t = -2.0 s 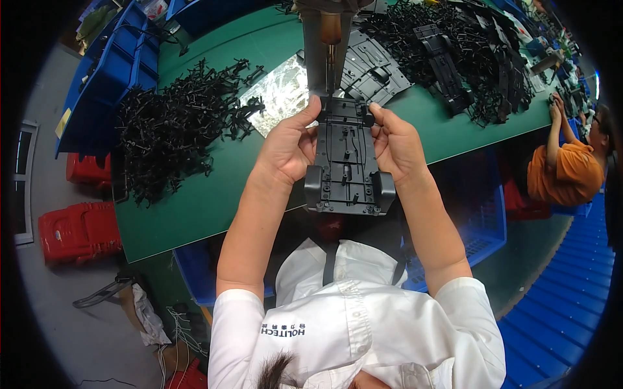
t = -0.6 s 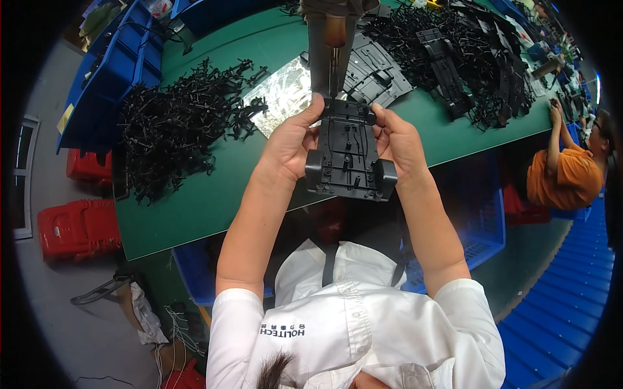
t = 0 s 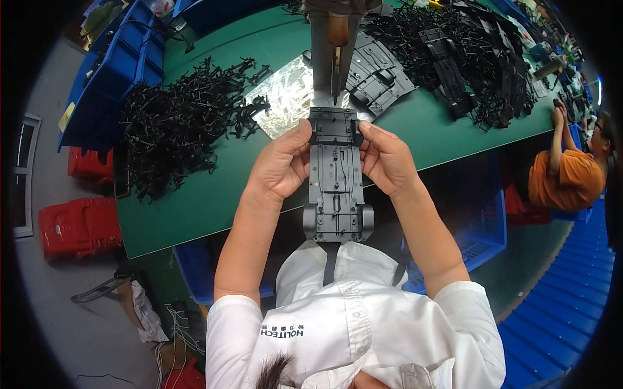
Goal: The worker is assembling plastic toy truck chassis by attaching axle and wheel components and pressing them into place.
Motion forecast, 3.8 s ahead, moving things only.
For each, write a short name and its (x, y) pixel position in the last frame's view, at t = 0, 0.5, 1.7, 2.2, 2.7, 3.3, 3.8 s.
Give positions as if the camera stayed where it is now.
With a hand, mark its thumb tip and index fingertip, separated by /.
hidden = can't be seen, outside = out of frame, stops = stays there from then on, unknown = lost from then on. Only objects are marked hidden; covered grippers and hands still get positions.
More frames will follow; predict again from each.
black plastic toy truck chassis: (336, 172) (326, 171) (327, 163) (326, 163) (328, 156) (329, 149) (329, 139)
left hand: (306, 120)/(324, 124) (293, 122)/(311, 124) (292, 112)/(312, 116) (290, 110)/(309, 115) (291, 105)/(311, 111) (291, 99)/(312, 112) (289, 92)/(317, 109)
right hand: (367, 122)/(349, 125) (355, 120)/(338, 123) (357, 111)/(340, 116) (355, 110)/(339, 116) (355, 106)/(344, 111) (358, 100)/(340, 108) (357, 98)/(344, 105)

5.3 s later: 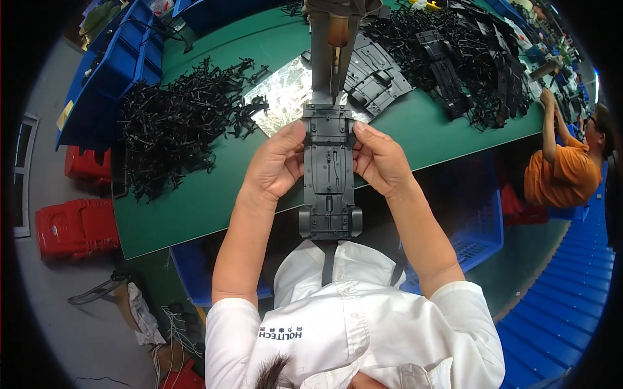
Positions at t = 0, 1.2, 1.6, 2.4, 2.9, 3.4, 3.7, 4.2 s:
black plastic toy truck chassis: (328, 170) (335, 169) (340, 156) (330, 184) (316, 171) (344, 166) (347, 154) (354, 144)
left hand: (299, 122)/(314, 122) (307, 118)/(324, 122) (309, 105)/(324, 109) (291, 147)/(300, 142) (273, 165)/(273, 146) (286, 159)/(305, 153) (299, 160)/(315, 156) (309, 137)/(325, 137)
right hand: (360, 124)/(341, 125) (364, 124)/(346, 128) (367, 109)/(350, 116) (350, 129)/(333, 139) (375, 166)/(354, 160) (409, 133)/(380, 129) (401, 152)/(382, 144) (382, 142)/(360, 147)

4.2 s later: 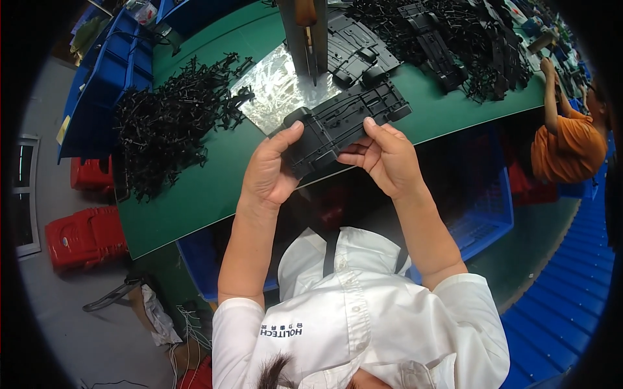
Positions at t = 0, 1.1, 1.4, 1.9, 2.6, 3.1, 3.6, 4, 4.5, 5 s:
black plastic toy truck chassis: (341, 123) (340, 113) (342, 110) (341, 103) (341, 96) stops
left hand: (293, 120)/(310, 118) (292, 98)/(315, 101) (290, 97)/(310, 102) (294, 88)/(310, 91) (295, 80)/(309, 86) (292, 79)/(308, 85) stops
right hand: (371, 118)/(348, 125) (357, 114)/(342, 120) (356, 112)/(343, 119) (355, 106)/(344, 112) (353, 99)/(346, 107) (353, 97)/(348, 107) stops

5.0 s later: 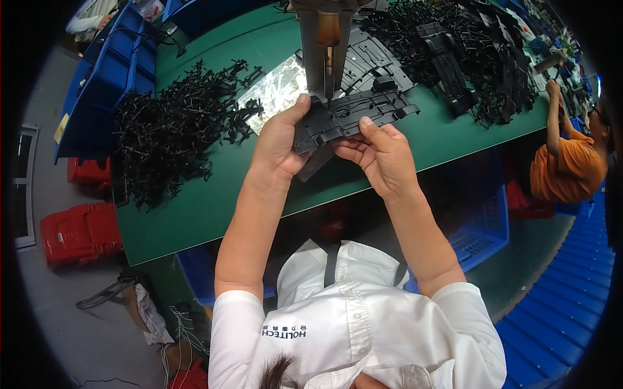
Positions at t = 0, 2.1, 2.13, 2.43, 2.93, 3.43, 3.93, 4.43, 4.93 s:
black plastic toy truck chassis: (352, 114) (352, 110) (352, 110) (351, 110) (351, 109) (345, 115) (343, 112) (342, 109) (342, 107)
left hand: (303, 95)/(324, 100) (305, 90)/(319, 98) (306, 90)/(319, 97) (304, 89)/(320, 97) (303, 89)/(319, 96) (298, 95)/(319, 101) (294, 93)/(316, 97) (297, 84)/(311, 93) (299, 82)/(312, 91)
right hand: (368, 117)/(360, 127) (368, 115)/(362, 125) (368, 115)/(362, 125) (368, 113)/(362, 124) (367, 113)/(359, 123) (359, 118)/(349, 126) (357, 115)/(343, 122) (356, 111)/(342, 118) (355, 110)/(342, 117)

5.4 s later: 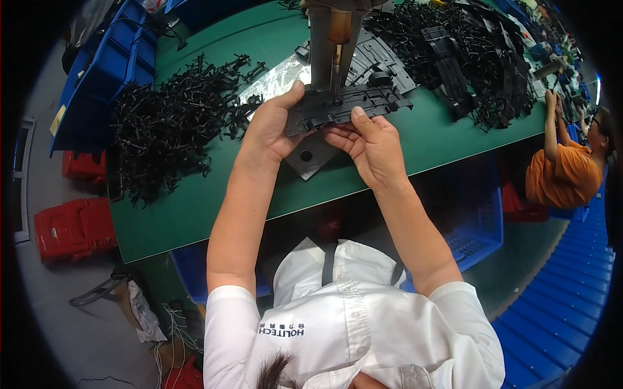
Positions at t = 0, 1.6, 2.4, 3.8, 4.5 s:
black plastic toy truck chassis: (346, 104) (344, 101) (348, 113) (320, 186) (305, 156)
left hand: (302, 79)/(315, 88) (302, 77)/(314, 85) (302, 92)/(320, 103) (330, 234)/(326, 199) (347, 199)/(331, 169)
right hand: (359, 107)/(345, 115) (357, 102)/(344, 110) (363, 118)/(350, 124) (358, 194)/(347, 175) (367, 148)/(348, 143)

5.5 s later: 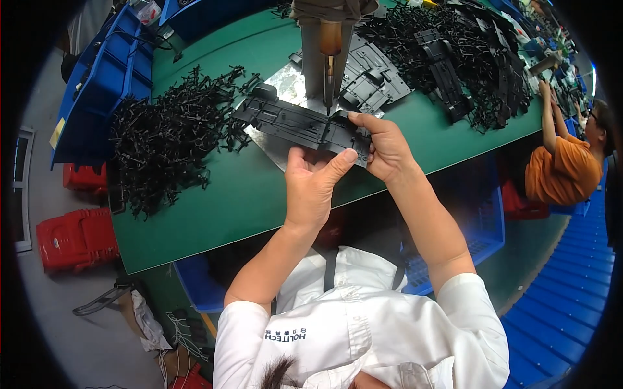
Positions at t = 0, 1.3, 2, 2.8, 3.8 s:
black plastic toy truck chassis: (302, 126) (303, 119) (304, 117) (305, 112) (297, 151)
right hand: (353, 115)/(347, 119) (355, 109)/(345, 113) (357, 106)/(350, 112) (358, 109)/(354, 115) (356, 143)/(348, 147)

